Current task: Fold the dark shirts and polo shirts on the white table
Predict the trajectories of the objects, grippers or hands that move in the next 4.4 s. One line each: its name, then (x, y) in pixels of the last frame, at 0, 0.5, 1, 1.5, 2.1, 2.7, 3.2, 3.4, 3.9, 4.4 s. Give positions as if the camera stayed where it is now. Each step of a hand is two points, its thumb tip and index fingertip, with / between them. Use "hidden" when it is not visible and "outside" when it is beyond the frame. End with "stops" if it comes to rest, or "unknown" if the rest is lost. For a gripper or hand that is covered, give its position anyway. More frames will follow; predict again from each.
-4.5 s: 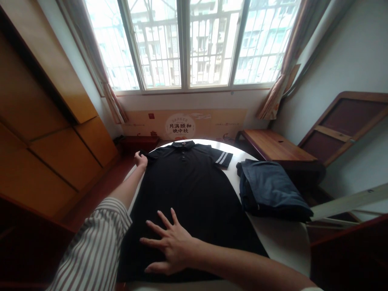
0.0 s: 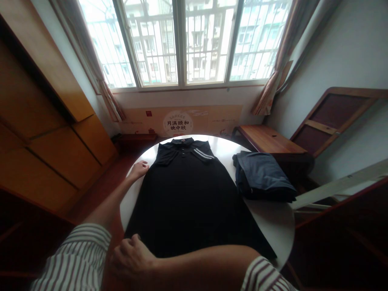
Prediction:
black polo shirt with white sleeve stripes: (188, 200) (188, 198) (197, 200) (210, 204) (213, 202) (210, 195) (206, 205) (206, 203) (208, 206) (206, 216)
right hand: (114, 273)/(114, 265) (108, 267)/(114, 261) (228, 217)/(220, 223) (277, 247)/(266, 245) (271, 248)/(264, 238) (258, 232)/(248, 219) (223, 215)/(216, 202) (216, 199)/(219, 186) (254, 290)/(235, 255) outside/(269, 290)

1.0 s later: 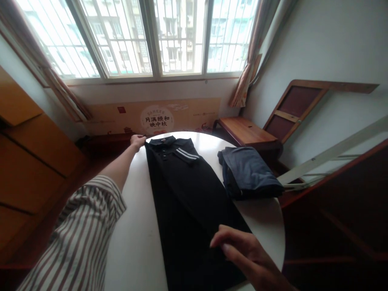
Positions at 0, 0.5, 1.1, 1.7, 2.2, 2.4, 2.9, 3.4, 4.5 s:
black polo shirt with white sleeve stripes: (185, 206) (198, 207) (201, 207) (198, 199) (194, 212) (194, 210) (196, 214) (195, 232) (187, 186)
left hand: (148, 138)/(145, 136) (189, 134)/(189, 130) (202, 154)/(199, 155) outside/(198, 284) outside outside outside outside (179, 162)/(179, 154)
right hand: (223, 243)/(213, 250) (274, 256)/(261, 252) (268, 257)/(259, 245) (252, 237)/(239, 223) (214, 229)/(206, 212) (205, 208)/(206, 190) outside/(232, 277) outside (180, 163)/(181, 155)

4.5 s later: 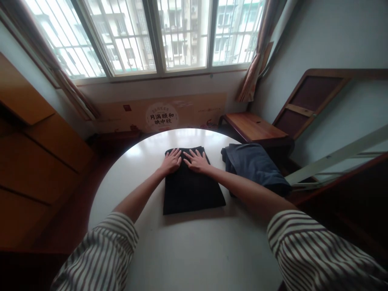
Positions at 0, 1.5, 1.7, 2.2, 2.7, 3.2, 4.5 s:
black polo shirt with white sleeve stripes: (190, 183) (188, 182) (185, 186) (187, 193) (189, 192) (188, 192) (186, 210)
left hand: (181, 159)/(182, 151) (168, 166)/(162, 161) (154, 173)/(151, 163) (169, 182)/(161, 173) (173, 188)/(164, 178) (182, 196)/(181, 181) (165, 199)/(167, 192)
right hand: (183, 160)/(184, 152) (202, 163)/(209, 155) (214, 164)/(218, 151) (206, 177)/(210, 166) (204, 182)/(211, 162) (186, 186)/(184, 174) (206, 204)/(193, 193)

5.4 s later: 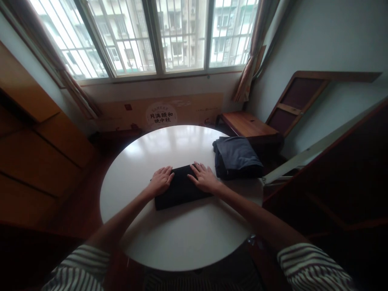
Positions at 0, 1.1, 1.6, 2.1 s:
black polo shirt with white sleeve stripes: (182, 186) (173, 214) (208, 178) (235, 152)
left hand: (173, 176)/(173, 170) (165, 212)/(165, 200) (193, 185)/(190, 174) (227, 154)/(217, 152)
right hand: (188, 178)/(190, 166) (183, 194)/(183, 188) (222, 153)/(222, 145) (238, 135)/(240, 133)

